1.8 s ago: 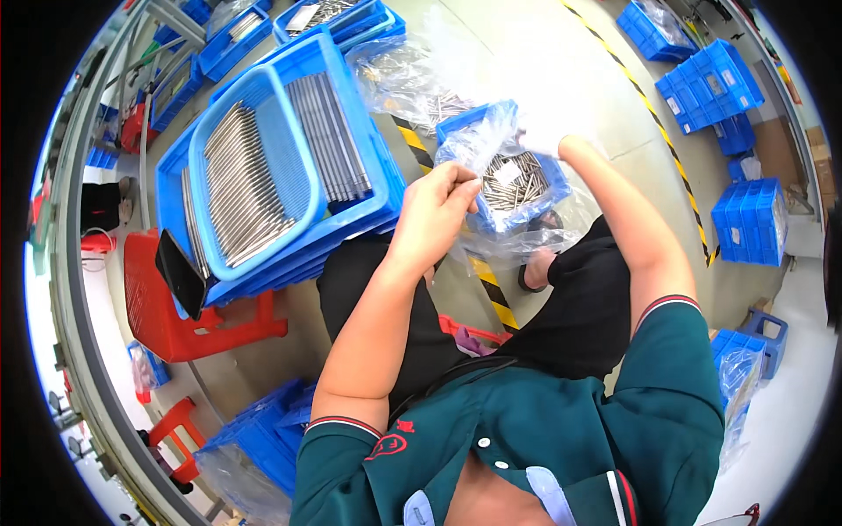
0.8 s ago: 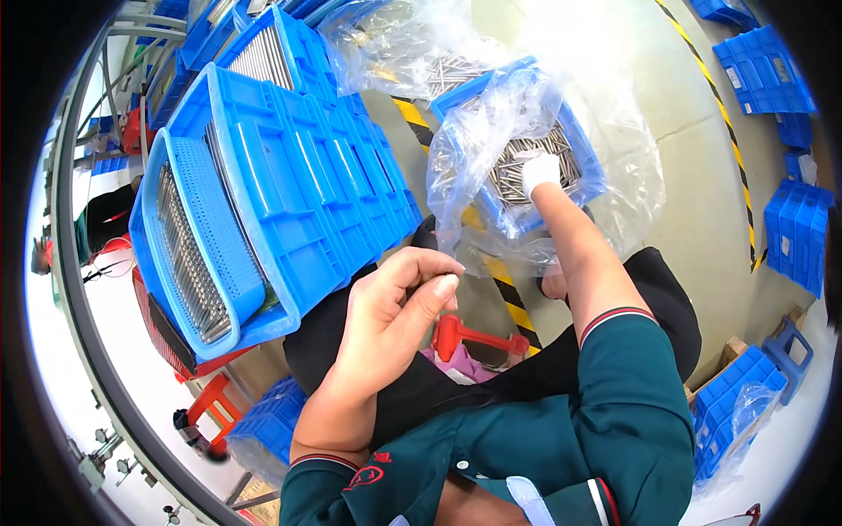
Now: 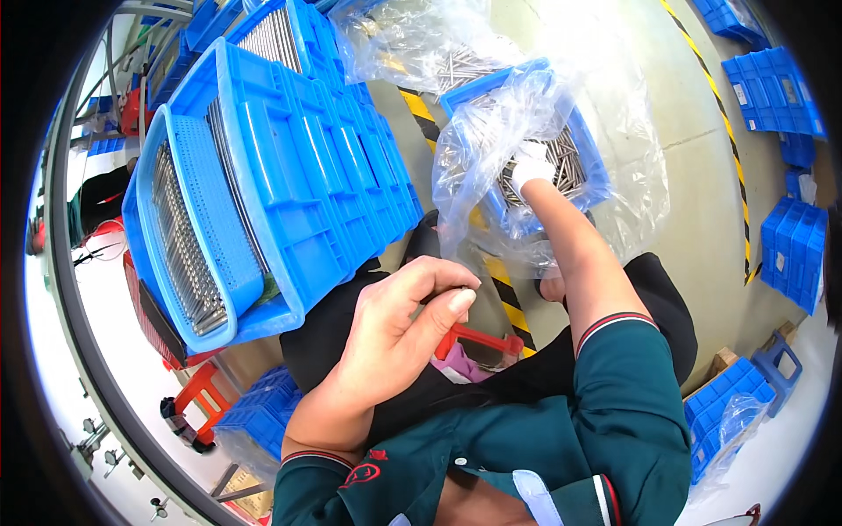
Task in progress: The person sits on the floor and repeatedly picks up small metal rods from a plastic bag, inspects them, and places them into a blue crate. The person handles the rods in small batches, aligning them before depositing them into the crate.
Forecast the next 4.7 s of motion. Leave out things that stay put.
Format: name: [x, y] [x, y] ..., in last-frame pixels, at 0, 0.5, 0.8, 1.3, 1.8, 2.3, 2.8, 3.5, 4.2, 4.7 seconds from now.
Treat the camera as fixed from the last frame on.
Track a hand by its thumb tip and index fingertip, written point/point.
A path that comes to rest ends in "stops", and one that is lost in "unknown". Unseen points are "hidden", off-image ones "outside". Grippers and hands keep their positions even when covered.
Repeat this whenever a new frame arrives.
bunch of shiny metal rods: hidden hidden [523, 154] [546, 159] [499, 231] [477, 235] [474, 236] [471, 245] [477, 240] [470, 246]
left hand: [464, 296]/[468, 285] [461, 294]/[464, 284] [448, 288]/[454, 283] [420, 229]/[440, 228] [407, 233]/[438, 241] [415, 232]/[437, 240] [418, 239]/[431, 243] [411, 258]/[435, 257] [397, 241]/[424, 230] [410, 243]/[426, 240]
right hand: [520, 158]/[522, 157] [506, 146]/[512, 141] [521, 166]/[518, 150] [555, 176]/[558, 192] [512, 266]/[528, 250] [501, 261]/[516, 243] [494, 264]/[506, 239] [493, 264]/[499, 239] [495, 270]/[511, 250] [481, 278]/[506, 256]

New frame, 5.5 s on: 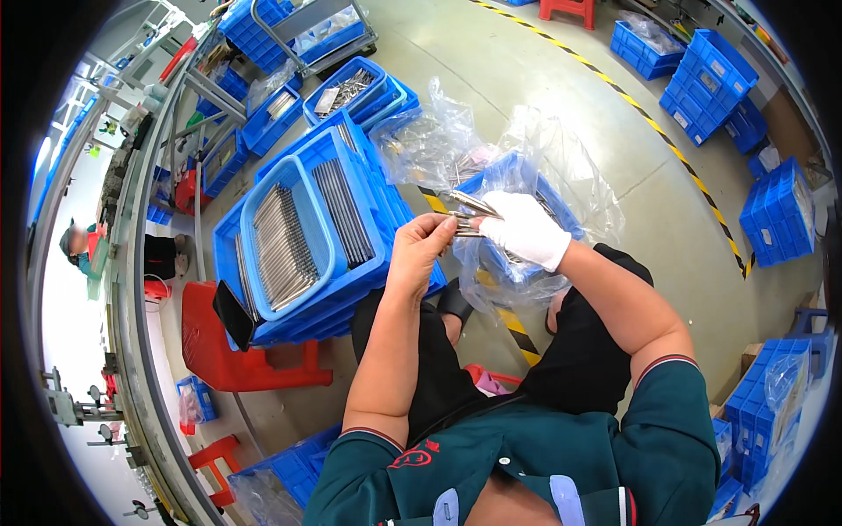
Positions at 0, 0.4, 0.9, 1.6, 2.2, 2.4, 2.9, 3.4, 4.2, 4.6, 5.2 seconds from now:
bunch of shiny metal rods: [472, 216] [474, 216] [469, 226] [469, 232] [471, 238] [471, 236] [471, 244] [469, 243] [473, 245] [468, 255] [489, 205]
small metal tip piece: [454, 221] [444, 217] [452, 222] [446, 218] [453, 230] [448, 226] [449, 224] [443, 221] [432, 212] hidden hidden
left hand: [452, 220]/[459, 225] [438, 214]/[446, 220] [449, 222]/[454, 223] [442, 216]/[451, 220] [450, 230]/[453, 229] [440, 221]/[444, 222] [448, 226]/[451, 227] [437, 221]/[443, 222] [427, 210]/[437, 217] [464, 204]/[475, 217] [468, 202]/[485, 191]
right hand: [477, 223]/[489, 220] [479, 224]/[488, 222] [474, 233]/[489, 230] [471, 235]/[485, 251] [472, 243]/[486, 255] [472, 240]/[488, 254] [470, 249]/[489, 261] [469, 249]/[491, 263] [475, 245]/[489, 259] [467, 282]/[469, 275] [476, 184]/[477, 186]

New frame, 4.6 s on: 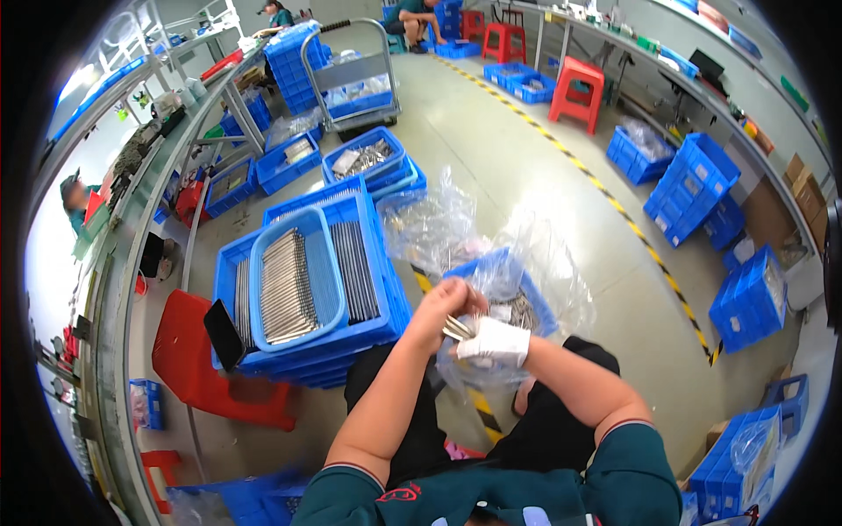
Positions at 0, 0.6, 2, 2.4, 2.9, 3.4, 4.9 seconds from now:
bunch of shiny metal rods: [460, 330] [485, 290] [458, 324] [474, 295] [481, 290] [479, 292] [476, 296]
left hand: [466, 286]/[473, 298] [466, 285]/[483, 278] [462, 287]/[457, 290] [431, 275]/[441, 285] [442, 281]/[457, 289] [446, 288]/[459, 292] [446, 286]/[450, 295]
right hand: [456, 353]/[458, 347] [479, 271]/[479, 273] [455, 322]/[452, 339] [478, 301]/[476, 317] [486, 298]/[485, 306] [484, 303]/[486, 309] [480, 306]/[483, 314]

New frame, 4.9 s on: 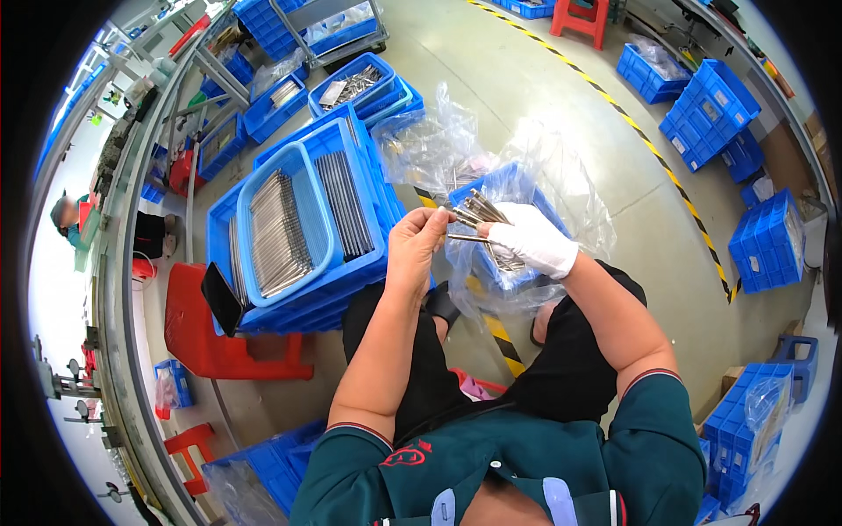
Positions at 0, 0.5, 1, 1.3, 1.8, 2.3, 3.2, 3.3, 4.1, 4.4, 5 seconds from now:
bunch of shiny metal rods: [478, 218] [479, 226] [476, 230] [478, 225] [477, 237] [476, 236] [472, 241] [473, 239] [474, 240] [478, 240] [469, 251]
small metal tip piece: [447, 212] [460, 228] [461, 230] [444, 217] [457, 232] [446, 218] [448, 223] [454, 225] [466, 231] [450, 220] [454, 231]
left hand: [442, 209]/[449, 219] [458, 225]/[457, 236] [460, 229]/[460, 237] [442, 215]/[447, 225] [454, 228]/[454, 230] [442, 213]/[447, 220] [451, 224]/[455, 231] [450, 224]/[456, 229] [459, 229]/[460, 228] [447, 222]/[449, 221] [451, 232]/[454, 230]
right hand: [483, 230]/[487, 238] [484, 235]/[492, 240] [483, 237]/[488, 232] [485, 232]/[492, 235] [481, 241]/[491, 244] [479, 236]/[489, 253] [475, 241]/[484, 247] [475, 241]/[483, 247] [476, 241]/[488, 252] [479, 240]/[494, 256] [474, 252]/[485, 259]

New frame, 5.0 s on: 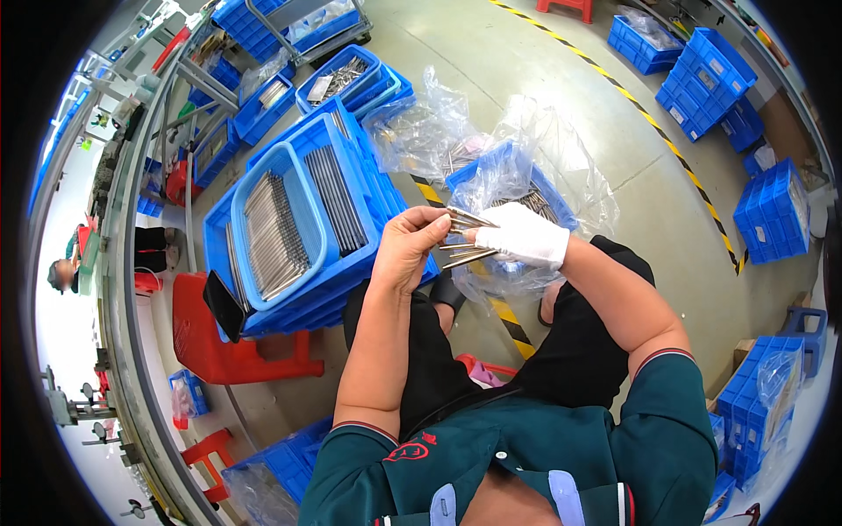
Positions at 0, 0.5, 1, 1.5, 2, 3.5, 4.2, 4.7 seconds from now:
bunch of shiny metal rods: [466, 237] [465, 236] [463, 241] [465, 243] [471, 242] [266, 213] [263, 208] [265, 196]
left hand: [445, 218]/[448, 216] [446, 215]/[452, 214] [444, 210]/[447, 207] [444, 212]/[449, 210] [450, 195]/[463, 201] [508, 214]/[514, 207] [507, 222]/[508, 208] [496, 211]/[502, 217]
right hand: [470, 238]/[483, 244] [466, 235]/[483, 241] [465, 244]/[487, 250] [467, 245]/[487, 253] [466, 271]/[468, 251] [270, 221]/[271, 211] [267, 208]/[266, 206] [290, 178]/[291, 180]

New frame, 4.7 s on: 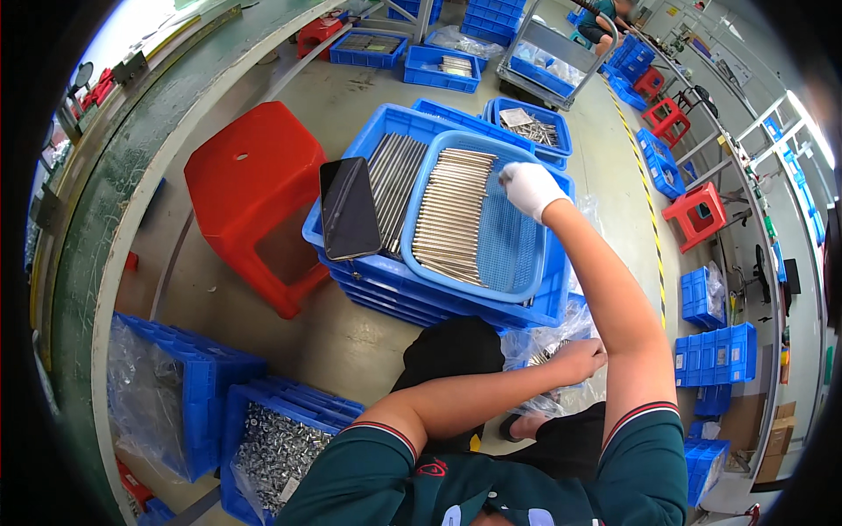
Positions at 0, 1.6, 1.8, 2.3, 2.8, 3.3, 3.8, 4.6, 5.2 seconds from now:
bunch of shiny metal rods: hidden hidden hidden hidden hidden hidden [527, 352] [528, 349] [550, 345]
left hand: [607, 357]/[597, 359] [589, 360]/[586, 359] [593, 361]/[593, 361] [592, 329]/[591, 334] [590, 328]/[589, 334] [593, 334]/[590, 341] [594, 337]/[591, 344] [595, 343]/[591, 350] [594, 334]/[592, 343]
right hand: [508, 185]/[500, 183] [620, 262]/[621, 256] [586, 329]/[587, 328] [541, 345]/[541, 336] [535, 360]/[534, 361] [526, 364]/[526, 364] [526, 358]/[524, 356] [520, 358]/[518, 358] [540, 346]/[539, 341]

